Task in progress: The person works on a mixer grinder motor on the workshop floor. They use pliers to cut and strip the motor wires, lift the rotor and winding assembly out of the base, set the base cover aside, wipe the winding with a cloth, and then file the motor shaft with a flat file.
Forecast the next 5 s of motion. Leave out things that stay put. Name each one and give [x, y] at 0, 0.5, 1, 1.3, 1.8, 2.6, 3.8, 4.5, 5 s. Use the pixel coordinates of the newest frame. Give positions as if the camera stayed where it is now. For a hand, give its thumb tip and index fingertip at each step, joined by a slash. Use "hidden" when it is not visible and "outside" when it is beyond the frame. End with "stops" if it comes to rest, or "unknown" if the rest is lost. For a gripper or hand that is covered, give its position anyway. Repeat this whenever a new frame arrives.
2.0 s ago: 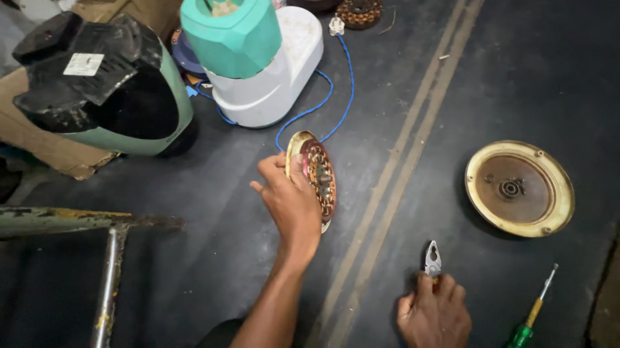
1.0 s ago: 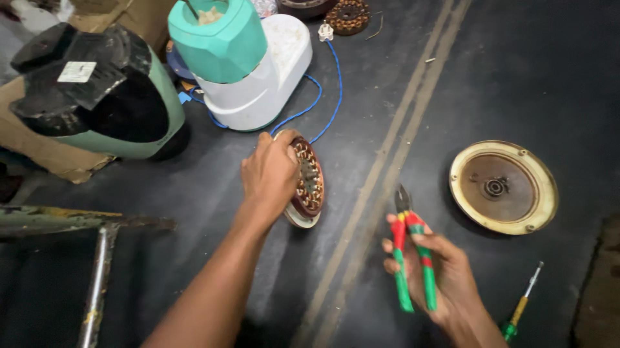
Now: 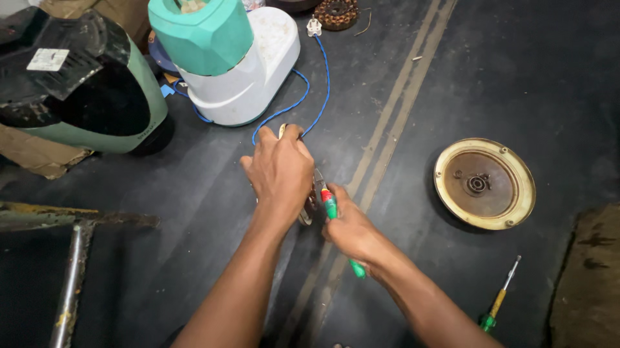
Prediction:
round motor housing with copper winding: [301, 178] [305, 175] [301, 175] [309, 174] [309, 171] [311, 169] [305, 171] [309, 174] [302, 172]
pliers with red and green handles: [332, 211] [331, 210] [325, 210] [343, 220] [339, 215] [340, 218] [322, 214] [329, 216] [322, 216]
left hand: [295, 141]/[297, 132] [307, 138]/[303, 122] [298, 136]/[297, 122] [320, 146]/[319, 129] [321, 139]/[319, 126] [322, 139]/[318, 120] [318, 133]/[308, 123] [316, 139]/[316, 123] [308, 134]/[308, 122]
right hand: [327, 231]/[324, 186] [323, 230]/[322, 191] [326, 230]/[327, 186] [327, 225]/[327, 211] [332, 226]/[333, 183] [325, 232]/[321, 193] [322, 229]/[321, 212] [305, 244]/[316, 218] [312, 255]/[322, 210]

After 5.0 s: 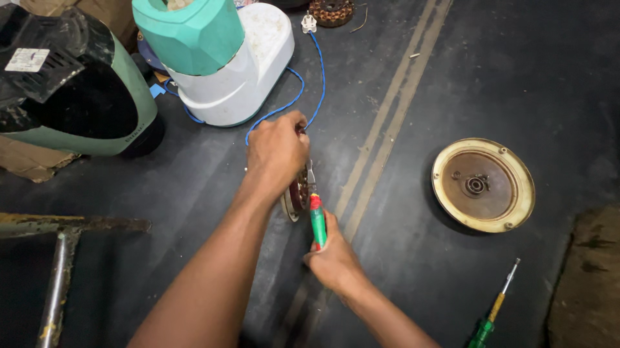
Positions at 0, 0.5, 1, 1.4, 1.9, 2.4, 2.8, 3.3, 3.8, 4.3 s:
pliers with red and green handles: [318, 218] [319, 218] [317, 218] [315, 213] [331, 213] [328, 217] [327, 217] [325, 217] [327, 221] [334, 219]
left hand: [303, 136]/[303, 123] [308, 140]/[303, 123] [297, 142]/[291, 121] [288, 145]/[282, 123] [303, 141]/[295, 122] [307, 142]/[300, 123] [312, 141]/[301, 129] [307, 138]/[304, 125] [313, 149]/[306, 125] [310, 130]/[303, 128]
right hand: [308, 258]/[318, 212] [310, 245]/[322, 210] [320, 252]/[322, 205] [324, 244]/[322, 195] [331, 250]/[320, 221] [325, 249]/[335, 203] [311, 236]/[316, 226] [325, 243]/[323, 207] [316, 254]/[319, 235] [330, 258]/[325, 232]

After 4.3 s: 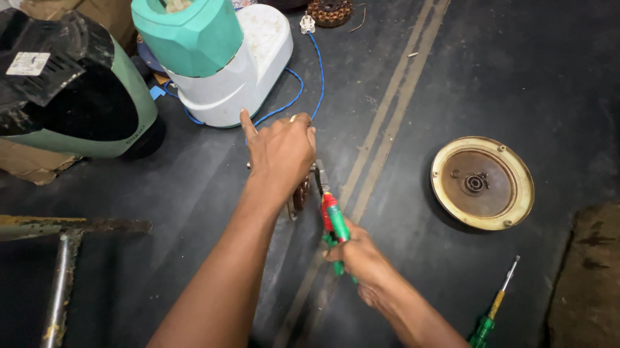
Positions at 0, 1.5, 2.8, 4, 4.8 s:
round motor housing with copper winding: [297, 174] [295, 175] [270, 173] [262, 179] [263, 179]
pliers with red and green handles: [334, 218] [344, 221] [396, 219] stops
left hand: [310, 130]/[303, 128] [303, 132]/[301, 125] [272, 151]/[266, 117] [274, 194]/[269, 178] [263, 188]/[270, 180]
right hand: [331, 257]/[326, 231] [320, 247]/[328, 231] [390, 246]/[410, 219] stops

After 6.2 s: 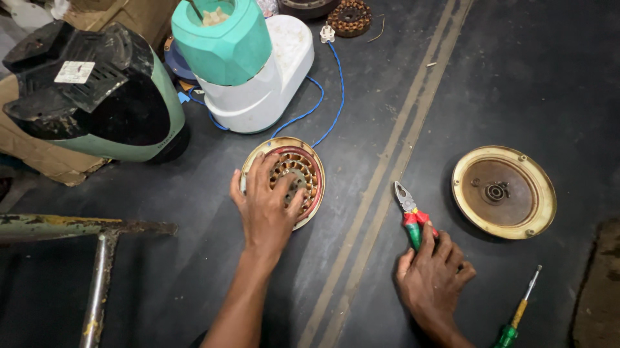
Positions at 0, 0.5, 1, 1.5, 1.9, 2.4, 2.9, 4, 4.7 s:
round motor housing with copper winding: [284, 184] [283, 185] [283, 185] [282, 187] [283, 187] [313, 196] [327, 210] [325, 213] [295, 192]
left hand: [301, 193]/[292, 180] [297, 190]/[291, 184] [286, 181]/[283, 178] [259, 172]/[240, 163] [241, 173]/[249, 165] [298, 204]/[293, 169] [322, 230]/[306, 168] [321, 232]/[298, 180] [259, 183]/[264, 185]
right hand: [410, 253]/[431, 225] [411, 253]/[431, 225] [411, 253]/[431, 226] [411, 252]/[431, 226] [410, 253]/[430, 226] [411, 253]/[430, 227] [412, 253]/[432, 228] [412, 253]/[432, 226] [487, 228]/[487, 200]

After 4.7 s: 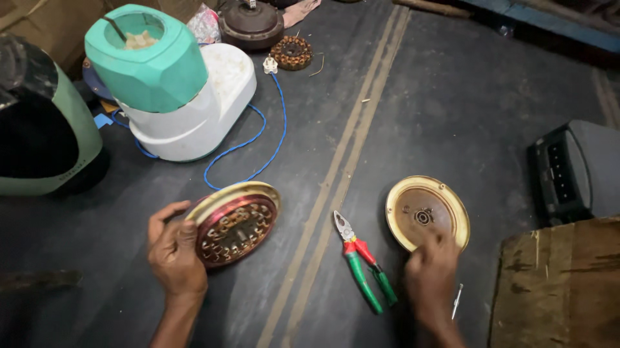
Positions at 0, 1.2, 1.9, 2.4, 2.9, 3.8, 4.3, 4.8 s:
round motor housing with copper winding: [233, 224] [212, 216] stops
left hand: [192, 217]/[199, 219] [166, 208]/[174, 211] [166, 209]/[177, 216] [167, 222]/[172, 214] [178, 244]/[167, 222] [180, 247]/[174, 223] stops
right hand: [418, 251]/[417, 225] [460, 253]/[467, 242] [447, 253]/[459, 250] [451, 251]/[461, 245] [445, 248]/[462, 257] [447, 247]/[463, 257] [448, 247]/[465, 256] [446, 252]/[463, 259]

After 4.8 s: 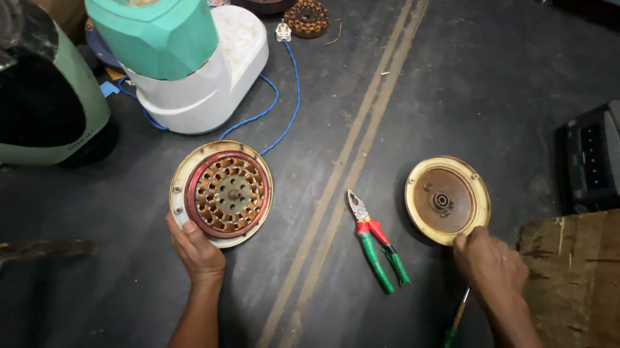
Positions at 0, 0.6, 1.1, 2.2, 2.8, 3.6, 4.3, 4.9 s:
round cream cover with brown centre: [447, 200] [448, 201] [448, 200] [331, 178] [320, 185] stops
right hand: [459, 236]/[476, 243] [457, 234]/[479, 245] [455, 234]/[471, 236] [303, 201]/[317, 204] [293, 226]/[304, 222] [293, 231]/[305, 216] [328, 202]/[334, 195] [370, 180]/[369, 170]

